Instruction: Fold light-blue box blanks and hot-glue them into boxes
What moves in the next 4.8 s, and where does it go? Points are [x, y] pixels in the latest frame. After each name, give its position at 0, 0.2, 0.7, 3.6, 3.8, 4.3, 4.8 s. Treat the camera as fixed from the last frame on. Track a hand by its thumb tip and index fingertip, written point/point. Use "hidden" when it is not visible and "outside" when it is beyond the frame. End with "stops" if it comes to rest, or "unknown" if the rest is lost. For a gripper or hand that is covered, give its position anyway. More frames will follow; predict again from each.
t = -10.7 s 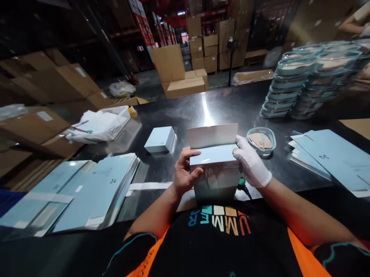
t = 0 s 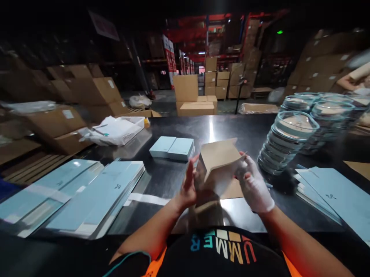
light-blue box: [219, 168] [222, 174] [214, 181] [219, 185] [220, 188] [219, 191] [196, 144]
lidded glass container: [296, 125] [296, 125] [296, 125] [296, 125] [296, 125] [296, 125] [306, 115]
left hand: [214, 195]/[193, 155] [216, 202]/[209, 169] [204, 184]/[180, 158] [211, 180]/[205, 168] [208, 182]/[205, 165] [219, 191]/[214, 184] [185, 165]/[167, 145]
right hand: [248, 170]/[239, 153] [246, 160]/[234, 162] [218, 173]/[221, 164] [228, 171]/[228, 160] [228, 186]/[229, 171] [231, 191]/[221, 171] [301, 120]/[306, 124]

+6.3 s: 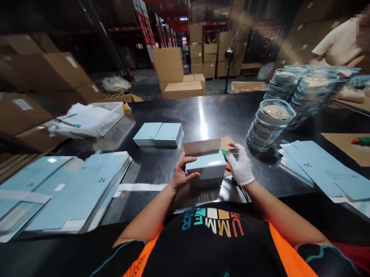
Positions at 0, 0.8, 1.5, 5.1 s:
green hot glue gun: [228, 158] [242, 162] [237, 164] [236, 179]
light-blue box: [205, 164] [205, 166] [203, 168] [177, 127]
left hand: [200, 175]/[195, 162] [204, 165]/[198, 156] [196, 163]/[190, 153] [166, 169]/[169, 164]
right hand: [224, 156]/[227, 147] [232, 171]/[232, 168] [243, 152]/[239, 162] unknown

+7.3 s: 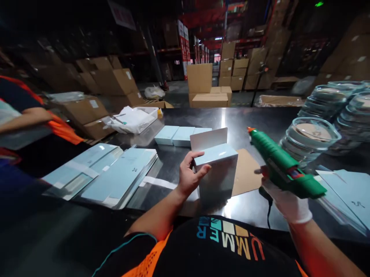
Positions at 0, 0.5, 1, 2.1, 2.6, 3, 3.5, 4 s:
green hot glue gun: [282, 165] [270, 170] [259, 173] stops
light-blue box: [215, 164] [221, 169] [226, 174] [219, 181] [206, 138] [210, 162] [226, 181] [213, 173]
lidded glass container: [312, 133] [312, 133] [312, 133] [312, 133] [327, 118] [270, 154] [229, 159] hidden
left hand: [211, 165]/[204, 155] [219, 170]/[211, 159] [216, 167]/[213, 159] [218, 176]/[224, 161] [192, 160]/[182, 145] [210, 177]/[199, 158] [214, 190]/[205, 167] [203, 183]/[193, 164]

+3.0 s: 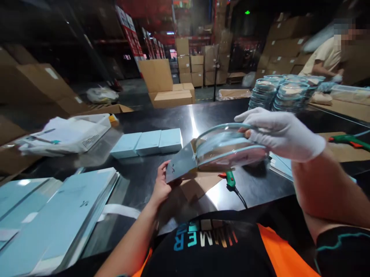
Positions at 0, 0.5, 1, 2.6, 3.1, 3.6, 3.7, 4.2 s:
green hot glue gun: [230, 178] [230, 178] [230, 178] [226, 155] [254, 154] [242, 163] [229, 172] [223, 162]
light-blue box: [182, 163] [201, 179] [187, 175] hidden hidden [194, 174] [193, 170] [194, 175]
lidded glass container: [230, 146] [197, 157] hidden hidden hidden hidden hidden hidden
left hand: [184, 180]/[170, 162] [192, 190]/[178, 169] [178, 188]/[164, 171] unknown
right hand: [243, 128]/[239, 132] [215, 177]/[219, 152] [196, 166]/[197, 161] [223, 172]/[226, 162] [238, 168]/[233, 159] [230, 176]/[230, 173] [222, 180]/[225, 179] [220, 172]/[222, 170]

